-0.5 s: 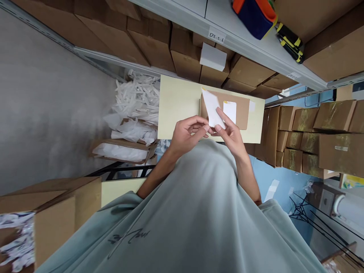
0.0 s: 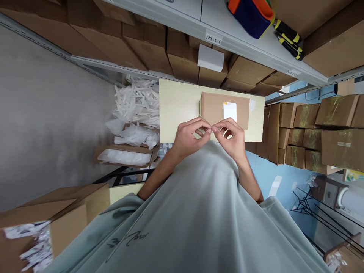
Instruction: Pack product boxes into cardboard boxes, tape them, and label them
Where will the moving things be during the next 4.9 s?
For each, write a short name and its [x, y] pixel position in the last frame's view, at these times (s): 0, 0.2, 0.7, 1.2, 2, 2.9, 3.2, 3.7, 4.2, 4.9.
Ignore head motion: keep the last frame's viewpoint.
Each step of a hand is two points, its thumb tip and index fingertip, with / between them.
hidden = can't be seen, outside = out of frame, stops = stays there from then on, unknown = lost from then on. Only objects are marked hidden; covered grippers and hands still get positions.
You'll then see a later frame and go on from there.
white shipping label: [212, 126] [213, 124] [242, 113] [236, 110] [228, 113] [227, 118] [229, 114] stops
label backing paper: hidden [200, 111] [151, 98] hidden hidden hidden hidden hidden hidden hidden
left hand: [213, 132]/[212, 133] [206, 130]/[204, 131] [154, 94]/[155, 101] [182, 90]/[181, 94] [227, 116]/[218, 119] [225, 121]/[218, 124] [225, 115]/[221, 118] [223, 112]/[220, 116] [229, 113]/[222, 116] [229, 114]/[222, 117]
right hand: [210, 127]/[211, 130] [220, 121]/[220, 127] [254, 117]/[252, 122] [250, 115]/[247, 121] [237, 119]/[234, 121] [233, 119]/[234, 122] [235, 115]/[235, 118] stops

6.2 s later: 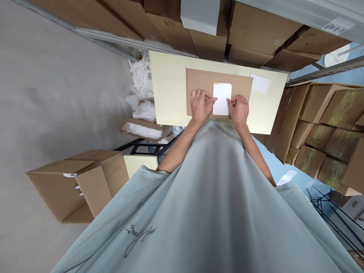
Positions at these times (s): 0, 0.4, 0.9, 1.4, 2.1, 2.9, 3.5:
small taped cardboard box: [218, 94] [218, 94] [218, 94] [218, 94] [218, 94] [217, 98] [210, 103]
left hand: [219, 98]/[211, 98] [220, 97]/[219, 83] [220, 100]/[219, 85] [221, 102]/[222, 88] [219, 107]/[222, 90] [196, 124]/[186, 98] [187, 100]/[185, 93]
right hand: [228, 98]/[228, 102] [219, 99]/[223, 84] [221, 98]/[224, 84] [221, 102]/[222, 88] [221, 100]/[225, 86] [244, 120]/[239, 113] [229, 110]/[244, 107]

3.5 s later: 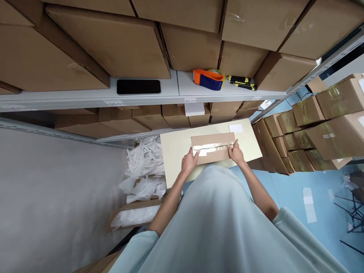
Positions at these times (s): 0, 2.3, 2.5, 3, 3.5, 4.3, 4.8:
small taped cardboard box: [213, 148] [363, 191] [363, 179] [340, 148] [310, 140] [313, 141] hidden
left hand: [199, 151]/[194, 148] [339, 181]/[333, 176] [339, 174]/[336, 170] [327, 157]/[325, 156] [308, 151]/[307, 152] [318, 163]/[317, 165] [342, 199]/[333, 194]
right hand: [229, 146]/[236, 140] outside/[363, 206] outside/[362, 191] [337, 146]/[333, 146] [299, 138]/[296, 135] [318, 158]/[313, 157] [336, 191]/[322, 186]

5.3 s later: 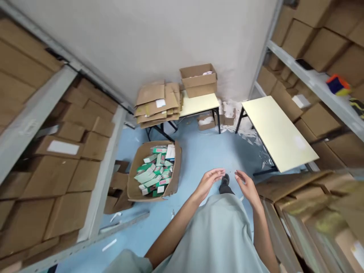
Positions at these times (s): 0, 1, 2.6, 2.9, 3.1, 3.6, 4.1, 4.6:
green and pink product box: hidden hidden [162, 189] [158, 190] [154, 190] [136, 178] [144, 140] [199, 112]
left hand: [223, 172]/[225, 170] [126, 149]/[132, 147] [160, 192]/[161, 192] [157, 192]/[160, 192] [154, 192]/[157, 192] [126, 183]/[134, 184] [135, 147]/[139, 145] [193, 104]/[194, 102]
right hand: [235, 175]/[234, 171] [131, 153]/[136, 153] [158, 190]/[164, 188] [157, 190]/[160, 188] [153, 190]/[157, 188] [135, 167]/[143, 166] [147, 129]/[152, 134] [210, 110]/[209, 115]

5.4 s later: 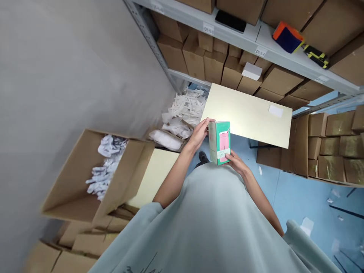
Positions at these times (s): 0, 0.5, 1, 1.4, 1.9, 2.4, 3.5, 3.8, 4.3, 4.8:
green and pink product box: [220, 142] [230, 123] [241, 102] [246, 96] [248, 95] [252, 96] [248, 97] [246, 98] [243, 97] [236, 104]
left hand: [210, 118]/[214, 123] [230, 106]/[228, 104] [248, 85]/[240, 80] [246, 72]/[244, 76] [254, 73]/[245, 73] [253, 71]/[246, 70] [255, 86]/[245, 80] [250, 109]/[242, 106] [238, 108]/[232, 96] [233, 115]/[225, 103]
right hand: [224, 154]/[220, 150] [240, 131]/[232, 133] [242, 114]/[248, 105] [259, 104]/[250, 100] [261, 102]/[255, 99] [261, 103]/[254, 99] [254, 105]/[252, 100] [253, 107]/[251, 99] [257, 94]/[261, 90] [247, 104]/[247, 96]

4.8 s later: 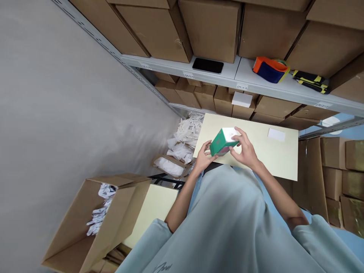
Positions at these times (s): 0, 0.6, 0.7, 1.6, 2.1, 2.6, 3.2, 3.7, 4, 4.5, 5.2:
green and pink product box: [224, 142] [209, 129] [209, 129] [212, 124] stops
foldable empty cardboard box: hidden hidden hidden outside outside outside [66, 252] [215, 167] [239, 145] [250, 137] [249, 143]
left hand: [219, 156]/[212, 141] [209, 135]/[206, 135] [209, 133]/[205, 133] [152, 211]/[163, 209] outside outside outside [174, 222]/[176, 209] [211, 150]/[204, 144] [225, 128]/[227, 128] [225, 142]/[229, 123]
right hand: [229, 149]/[229, 140] [212, 124]/[212, 119] [211, 124]/[212, 118] [184, 179]/[183, 175] outside/[133, 257] outside outside/[100, 243] [252, 180]/[254, 171] [276, 161]/[277, 158] [281, 150]/[277, 144] [278, 146]/[277, 141]

